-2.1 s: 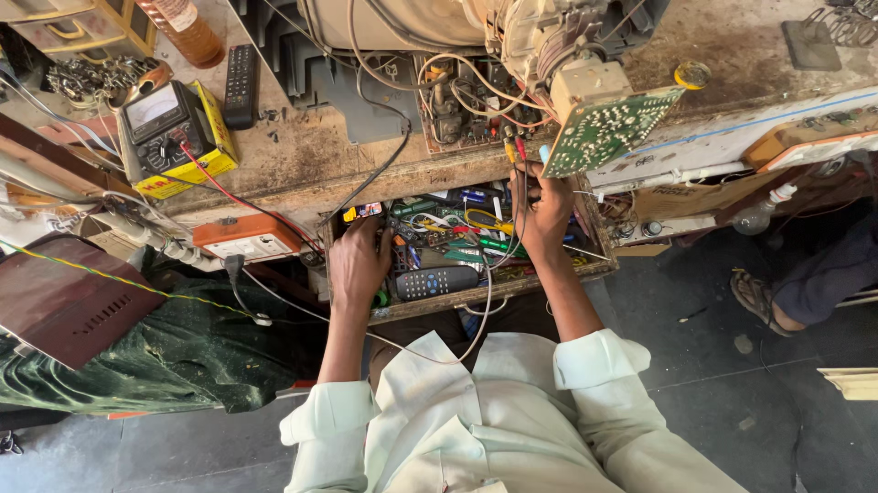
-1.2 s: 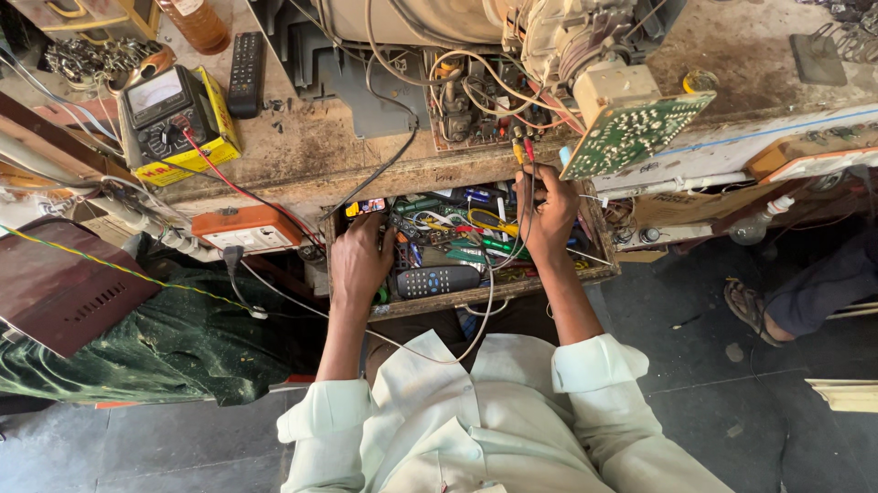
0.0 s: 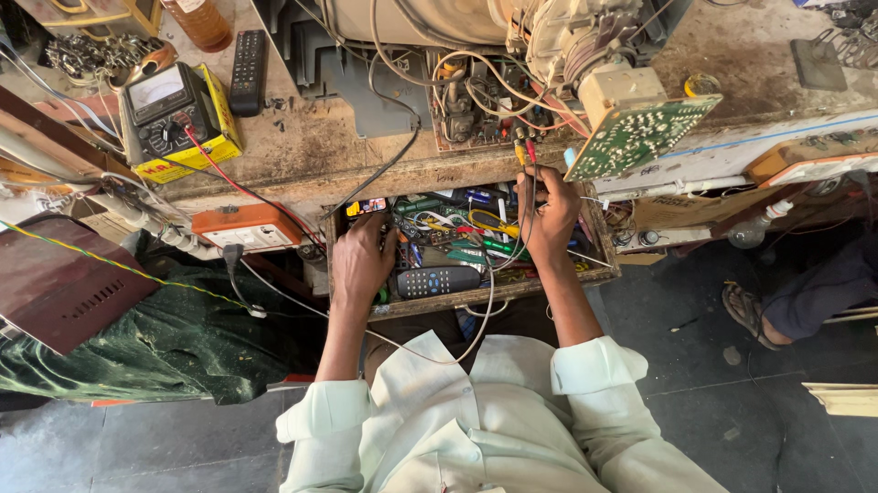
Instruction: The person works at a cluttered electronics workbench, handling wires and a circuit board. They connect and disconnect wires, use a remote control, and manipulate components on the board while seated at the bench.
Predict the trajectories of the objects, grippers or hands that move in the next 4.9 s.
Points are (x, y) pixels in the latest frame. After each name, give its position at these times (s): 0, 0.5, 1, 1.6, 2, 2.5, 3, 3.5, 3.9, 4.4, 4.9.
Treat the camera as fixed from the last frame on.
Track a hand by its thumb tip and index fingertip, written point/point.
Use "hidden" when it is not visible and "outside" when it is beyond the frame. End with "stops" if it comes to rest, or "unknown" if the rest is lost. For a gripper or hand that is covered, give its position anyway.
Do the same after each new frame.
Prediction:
left hand: (393, 230)/(382, 222) (394, 231)/(384, 222) (395, 231)/(383, 219) (396, 232)/(387, 223) (399, 232)/(395, 207) (412, 230)/(405, 205) (393, 231)/(384, 213) (414, 226)/(388, 204) (416, 228)/(390, 207) (382, 235)/(391, 206) (381, 233)/(382, 228)

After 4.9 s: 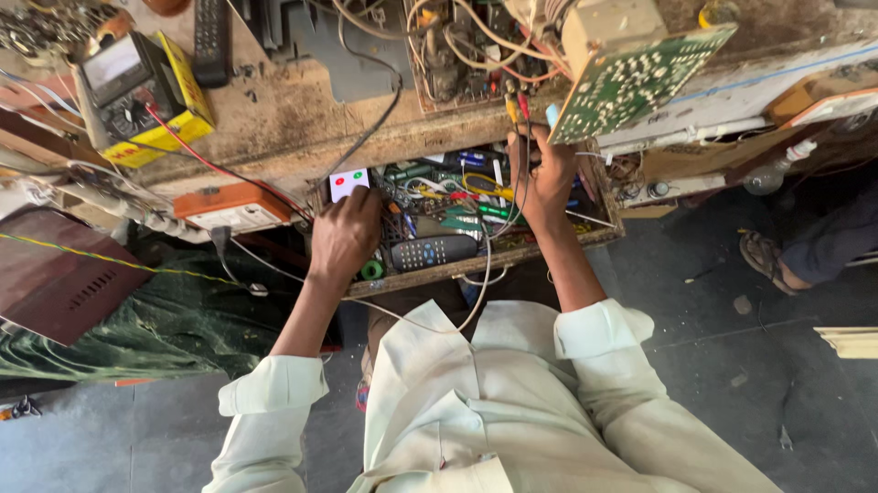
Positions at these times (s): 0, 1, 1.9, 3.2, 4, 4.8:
black smartphone: (350, 186) (349, 182) (350, 183) (354, 185) (355, 180) (370, 186)
left hand: (374, 203)/(375, 198) (361, 192)/(357, 192) (355, 189)/(351, 192) (350, 195)/(344, 191) (364, 201)/(370, 197) (390, 221)/(381, 210)

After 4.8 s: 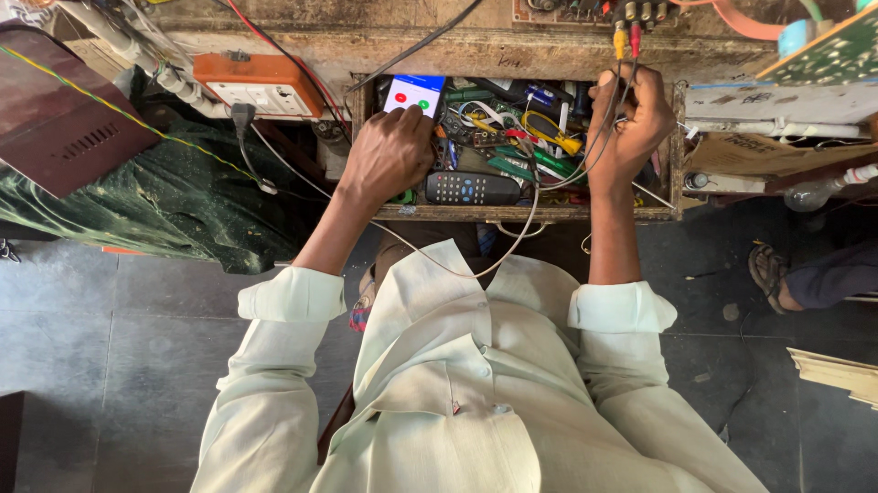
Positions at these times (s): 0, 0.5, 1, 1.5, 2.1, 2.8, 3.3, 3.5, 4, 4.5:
black smartphone: (413, 100) (420, 105) (420, 105) (399, 94) stops
left hand: (423, 145)/(417, 131) (430, 154)/(426, 141) (430, 152)/(426, 142) (411, 131)/(407, 128) (402, 116)/(398, 119) (414, 113)/(405, 117) (460, 129)/(445, 137) (491, 157)/(474, 159) (496, 182)/(482, 176) (496, 180)/(482, 180)
right hand: (609, 73)/(609, 71) (610, 74)/(613, 72) (607, 74)/(611, 70) (602, 76)/(608, 68) (598, 77)/(604, 67) (603, 71)/(610, 61) (613, 61)/(625, 40) (614, 62)/(626, 37) (602, 70)/(627, 42) (605, 75)/(629, 46)

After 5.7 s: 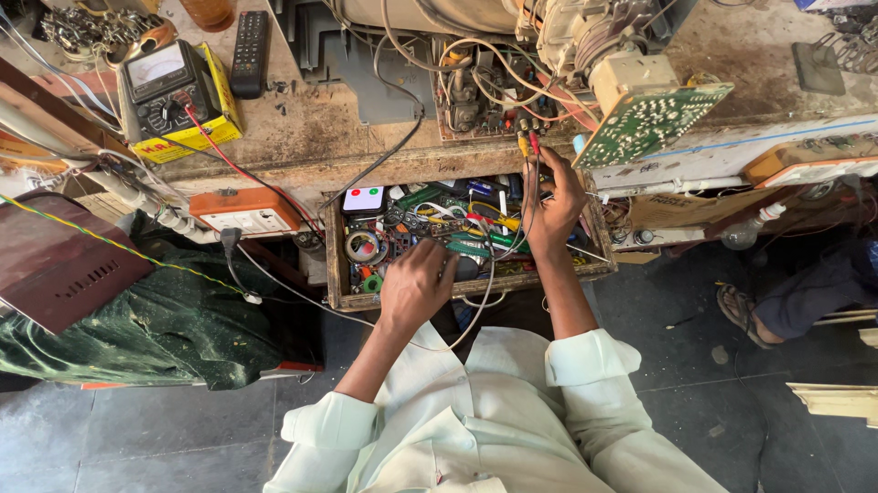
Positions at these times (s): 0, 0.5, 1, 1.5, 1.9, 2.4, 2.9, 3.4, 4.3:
left hand: (455, 257)/(443, 261) (430, 244)/(423, 233) (430, 245)/(423, 233) (428, 244)/(420, 232) (426, 242)/(417, 233) (428, 243)/(418, 237) (426, 243)/(417, 227) (383, 228)/(370, 189) (383, 221)/(373, 187)

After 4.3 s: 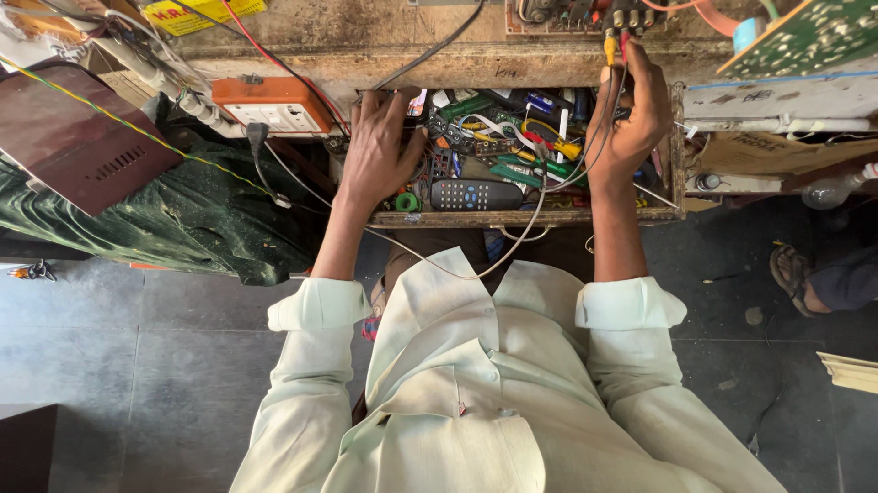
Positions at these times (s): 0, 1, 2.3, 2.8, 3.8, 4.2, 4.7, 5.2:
left hand: (422, 132)/(414, 89) (411, 134)/(403, 94) (404, 131)/(400, 102) (421, 125)/(420, 112) (563, 48)/(555, 53) (558, 42)/(547, 56) (562, 55)/(545, 76) (573, 66)/(555, 84)
right hand: (610, 69)/(627, 41) (603, 73)/(622, 42) (600, 75)/(618, 45) (603, 74)/(622, 42) (603, 74)/(621, 41) (600, 75)/(621, 41) (643, 69)/(641, 80) (749, 19)/(704, 4)

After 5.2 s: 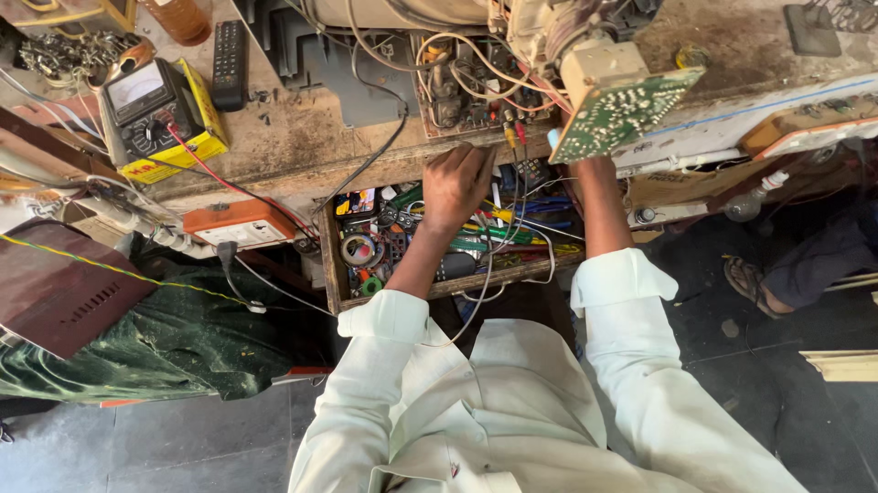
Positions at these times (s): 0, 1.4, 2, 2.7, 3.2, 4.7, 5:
right hand: (619, 93)/(583, 88) (594, 84)/(589, 56) (567, 79)/(585, 55) (558, 85)/(570, 73) (562, 84)/(572, 76) (569, 80)/(587, 61) (587, 94)/(591, 69)

